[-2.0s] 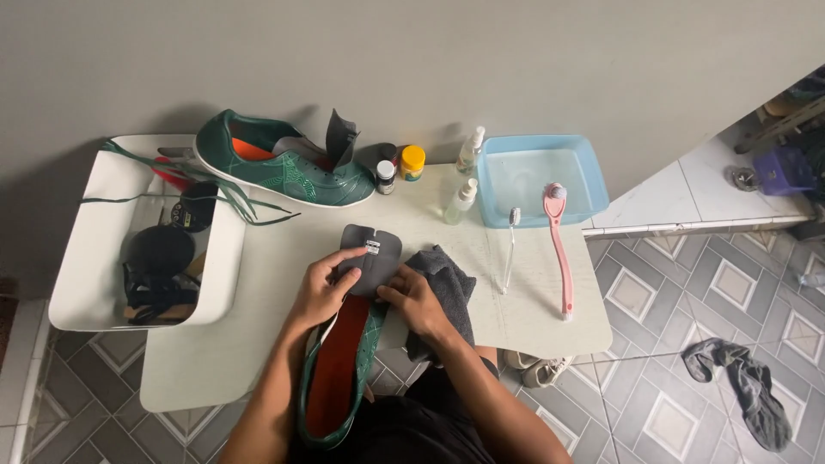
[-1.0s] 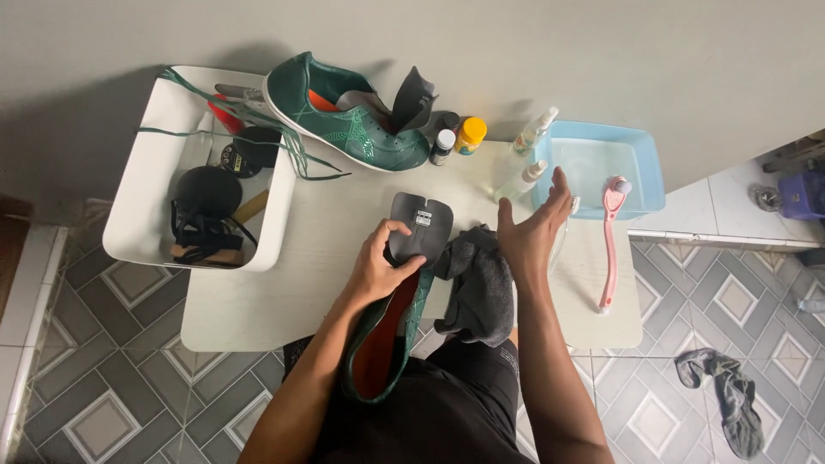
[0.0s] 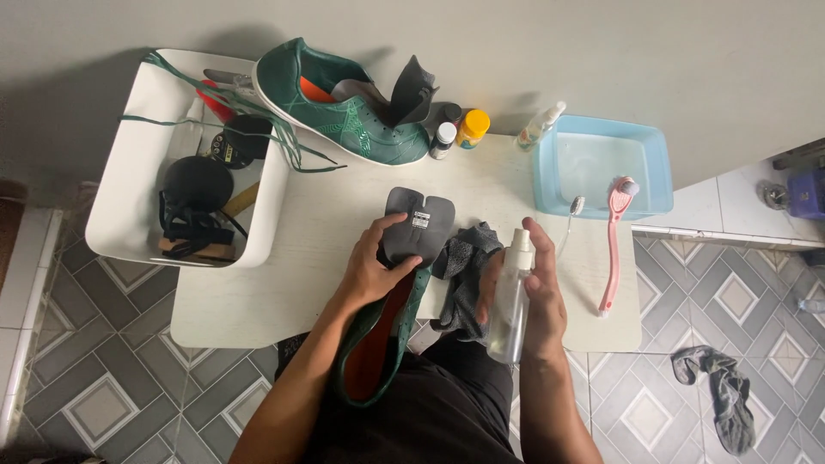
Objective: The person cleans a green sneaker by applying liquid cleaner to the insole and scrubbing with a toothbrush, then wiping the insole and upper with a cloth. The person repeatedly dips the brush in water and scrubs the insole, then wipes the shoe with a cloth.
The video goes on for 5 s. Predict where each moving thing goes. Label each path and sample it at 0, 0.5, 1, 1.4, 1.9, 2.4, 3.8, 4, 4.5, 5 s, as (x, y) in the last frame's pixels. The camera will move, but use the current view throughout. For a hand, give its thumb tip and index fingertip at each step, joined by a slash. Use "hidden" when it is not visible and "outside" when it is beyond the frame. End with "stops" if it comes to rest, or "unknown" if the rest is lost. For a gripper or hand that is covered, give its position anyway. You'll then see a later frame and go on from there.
small clear spray bottle: (511, 303) (447, 268) (449, 263) (433, 259) (430, 263) (472, 256) (434, 230) (472, 198) (494, 190) (496, 189)
left hand: (417, 259)/(403, 215) (422, 260)/(409, 205) (421, 257)/(410, 200) (411, 258)/(399, 194) (416, 261)/(390, 187) (419, 260)/(392, 190) stops
right hand: (530, 283)/(528, 220) (431, 268)/(434, 220) (428, 268)/(427, 230) (412, 258)/(402, 221) (412, 270)/(400, 230) (458, 262)/(458, 225) (421, 240)/(413, 202) (464, 212)/(477, 162) (482, 188)/(507, 165) (522, 391)/(522, 373)

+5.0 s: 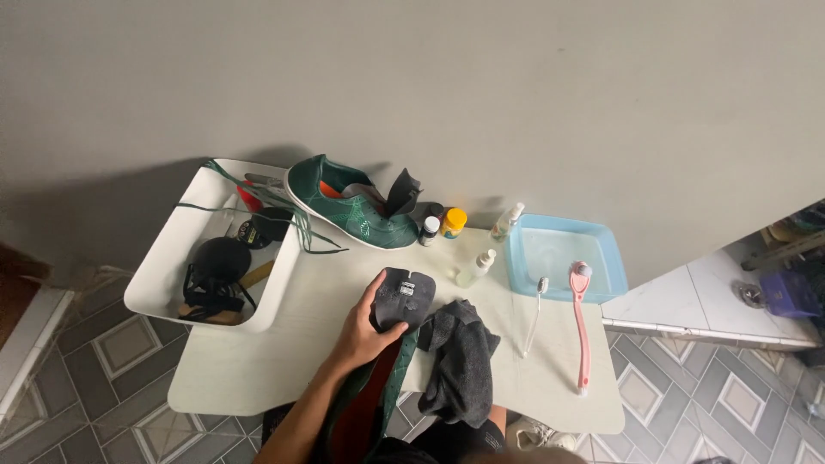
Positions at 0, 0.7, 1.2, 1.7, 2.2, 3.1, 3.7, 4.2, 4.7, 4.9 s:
white toothbrush: (535, 316) (541, 308) (449, 321) (446, 312) (436, 310) (427, 337) (429, 297) (425, 291) (426, 280) (424, 279)
left hand: (405, 329)/(385, 268) (407, 323)/(381, 270) (400, 318)/(401, 273) (387, 299)/(401, 276) (383, 299)/(383, 268) (388, 306)/(390, 280) (382, 301)/(398, 298) (399, 321)/(404, 284) (397, 319)/(398, 282) (398, 319)/(397, 279)
right hand: (483, 410)/(483, 395) (530, 319)/(552, 306) (458, 330)/(456, 325) (453, 318)/(447, 319) (443, 313)/(439, 314) (431, 339)/(428, 342) (434, 298)/(428, 299) (429, 296)/(424, 293) (427, 282)/(422, 281) (423, 281)/(418, 277)

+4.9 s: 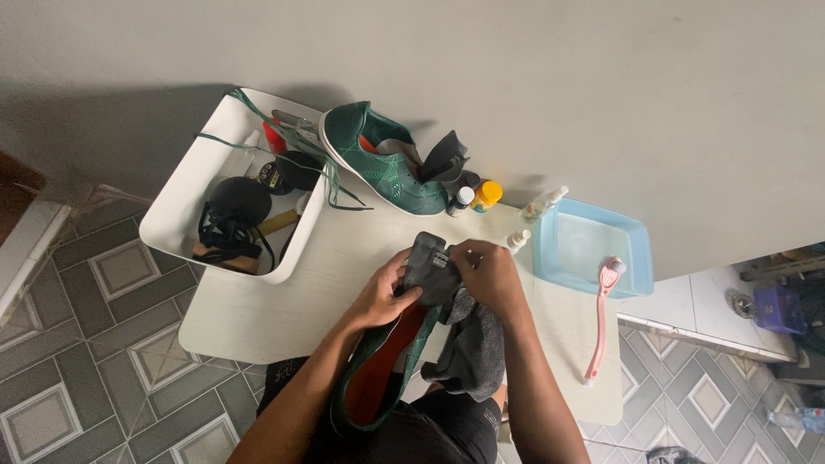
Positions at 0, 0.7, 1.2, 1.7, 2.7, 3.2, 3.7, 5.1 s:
white toothbrush: (454, 255) (464, 281) (454, 277) (456, 286) (451, 290) (454, 287) (445, 293) (440, 307)
left hand: (421, 292)/(425, 250) (421, 285)/(428, 264) (411, 277)/(418, 260) (412, 272)/(422, 261) (410, 273)/(421, 256) (403, 272)/(411, 254) (411, 279)/(404, 262) (410, 268)/(404, 294)
right hand: (454, 257)/(449, 252) (473, 287)/(467, 287) (462, 289)/(460, 289) (461, 289)/(454, 287) (464, 296)/(456, 295) (467, 296)/(461, 296) (454, 300)/(451, 299) (452, 311)/(444, 310)

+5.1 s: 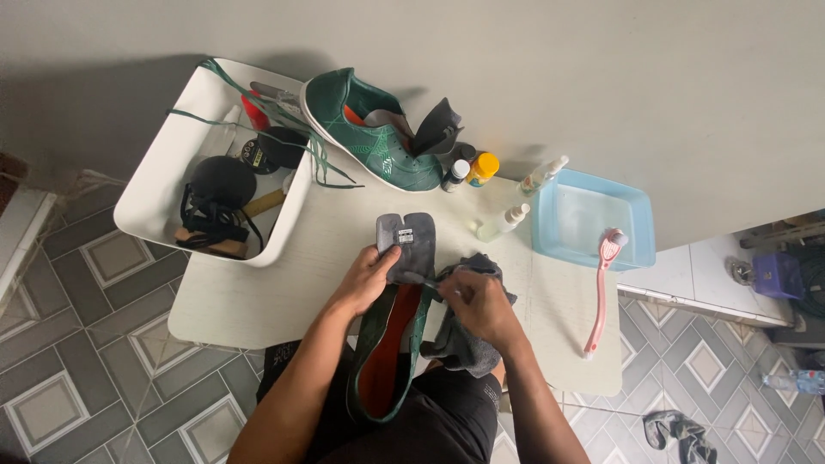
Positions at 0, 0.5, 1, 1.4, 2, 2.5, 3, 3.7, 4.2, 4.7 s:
white toothbrush: (434, 286) (472, 263) (585, 230) (577, 244) (447, 272) (442, 278) (433, 265) (426, 246) (429, 243) (430, 240)
left hand: (403, 247)/(398, 275) (404, 248)/(399, 275) (407, 247)/(404, 272) (403, 249)/(403, 272) (397, 249)/(407, 260) (395, 249)/(404, 259) (387, 233)/(416, 238) (401, 254)/(419, 246) (419, 268)/(427, 243) (414, 264)/(424, 248)
right hand: (447, 290)/(439, 289) (481, 277)/(477, 271) (595, 245)/(589, 232) (591, 258)/(583, 249) (458, 270)/(447, 276) (450, 276)/(444, 281) (436, 267)/(427, 269) (432, 246)/(425, 250) (436, 241)/(430, 242) (439, 242)/(437, 243)

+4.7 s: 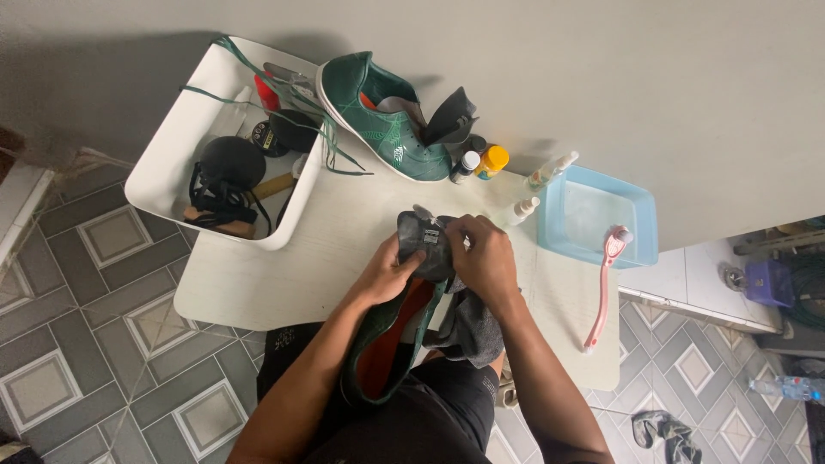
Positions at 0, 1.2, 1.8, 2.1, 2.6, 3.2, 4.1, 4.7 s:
white toothbrush: (442, 228) (472, 240) (450, 260) (460, 254) (459, 244) (444, 254) (444, 253) (473, 254)
left hand: (424, 252)/(435, 237) (433, 261)/(435, 258) (437, 257)/(438, 251) (437, 256)/(441, 251) (433, 260)/(438, 252) (435, 260)/(441, 253) (437, 258)/(438, 261) (434, 252)/(420, 269)
right hand: (451, 230)/(449, 231) (479, 252)/(476, 250) (457, 265)/(455, 270) (468, 256)/(461, 258) (468, 250)/(460, 252) (453, 256)/(448, 257) (451, 259)/(450, 264) (488, 261)/(476, 259)

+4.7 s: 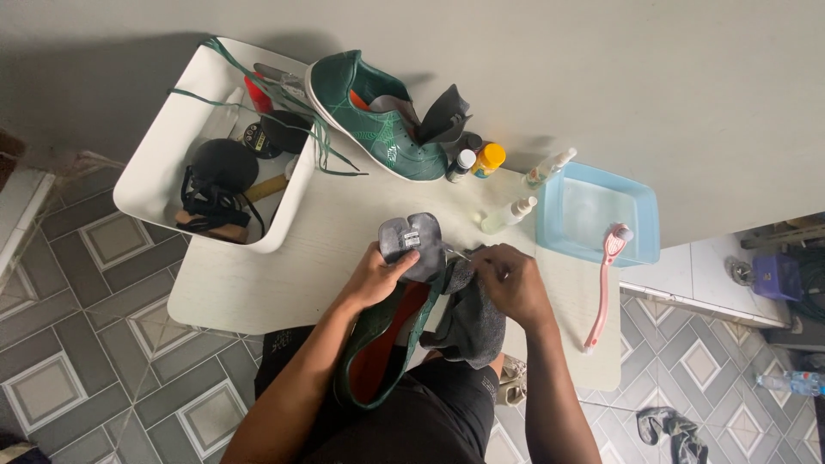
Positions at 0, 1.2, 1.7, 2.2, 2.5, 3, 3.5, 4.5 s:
white toothbrush: (465, 256) (461, 277) (453, 267) (453, 273) (464, 267) (473, 268) (474, 251) (469, 262)
left hand: (426, 254)/(412, 272) (426, 252)/(414, 275) (426, 259)/(417, 277) (423, 275)/(422, 273) (431, 266)/(433, 261) stops
right hand: (481, 263)/(469, 261) (472, 281)/(461, 279) (465, 272)/(454, 268) (466, 282)/(457, 281) (478, 274)/(469, 272) (485, 276)/(476, 272) (485, 263)/(482, 263) (477, 271)/(473, 271)

